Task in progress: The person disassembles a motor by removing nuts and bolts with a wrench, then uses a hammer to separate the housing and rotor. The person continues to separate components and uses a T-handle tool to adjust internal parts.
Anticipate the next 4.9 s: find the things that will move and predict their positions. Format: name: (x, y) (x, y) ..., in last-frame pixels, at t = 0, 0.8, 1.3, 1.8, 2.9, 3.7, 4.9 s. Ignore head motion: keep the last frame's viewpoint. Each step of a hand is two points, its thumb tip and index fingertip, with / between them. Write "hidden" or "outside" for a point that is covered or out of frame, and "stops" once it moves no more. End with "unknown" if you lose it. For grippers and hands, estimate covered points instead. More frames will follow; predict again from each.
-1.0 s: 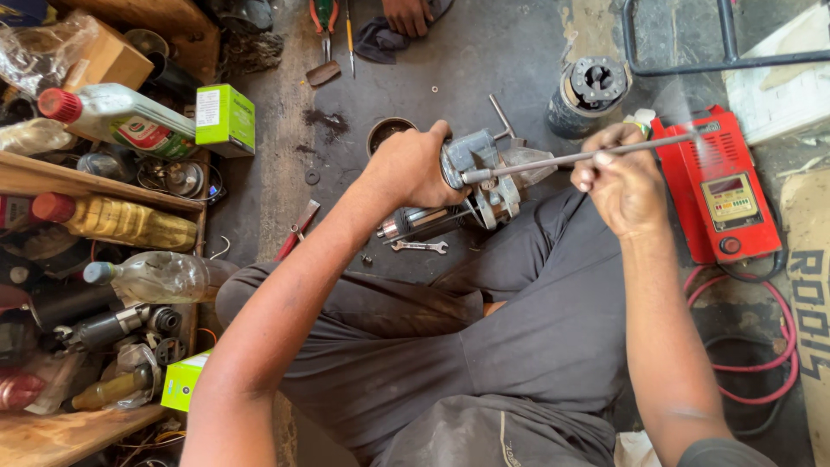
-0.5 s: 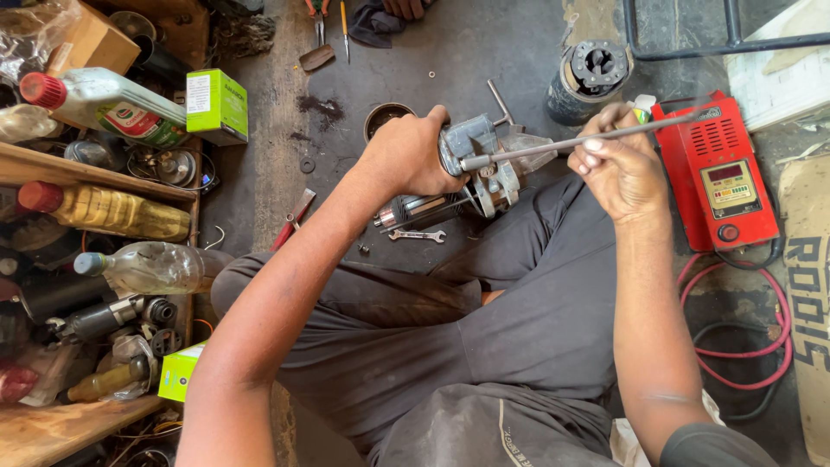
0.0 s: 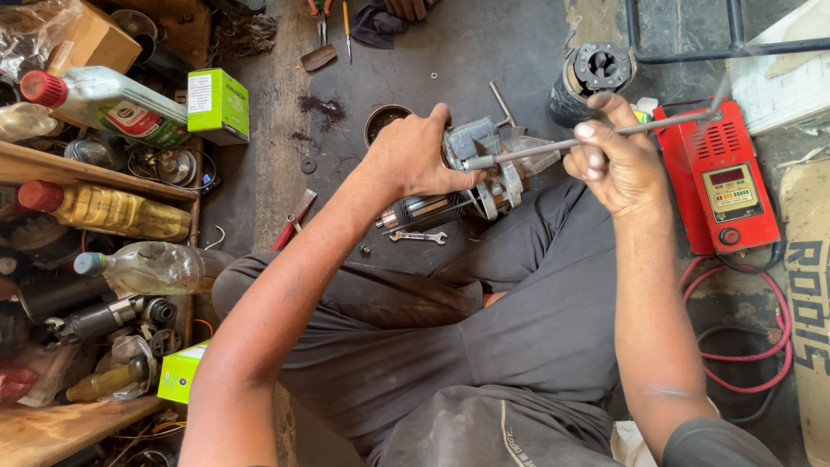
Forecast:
grey metal starter motor: (477, 170) (510, 184) (504, 179) (505, 177) (523, 185) (520, 181) (511, 174)
T-handle socket wrench: (590, 140) (644, 111) (611, 106) (597, 108) (628, 121) (591, 148) (591, 148)
left hand: (474, 179)/(435, 128) (498, 209)/(467, 144) (491, 212)/(466, 126) (494, 209)/(474, 130) (501, 204)/(503, 115) (501, 195)/(483, 144) (491, 181)/(491, 83)
right hand: (591, 125)/(589, 109) (727, 54)/(678, 114) (651, 52)/(624, 104) (623, 63)/(603, 109) (630, 89)/(618, 110) (683, 127)/(685, 154) (710, 66)/(720, 82)

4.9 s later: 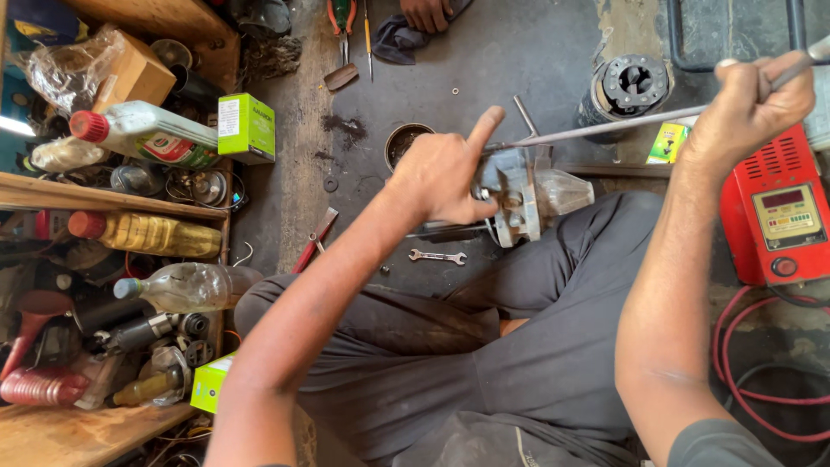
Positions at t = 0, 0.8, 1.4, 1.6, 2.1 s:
slim long T-handle driver: (635, 122) (624, 117) (616, 124) (614, 113) (607, 114)
left hand: (493, 204)/(490, 105) (494, 200)/(472, 138) (491, 199)/(471, 138) (491, 199)/(470, 139) (491, 199)/(466, 144)
right hand: (741, 70)/(753, 88) (706, 84)/(658, 92) (645, 103)/(652, 81) (643, 104)/(657, 84) (621, 102)/(637, 74)

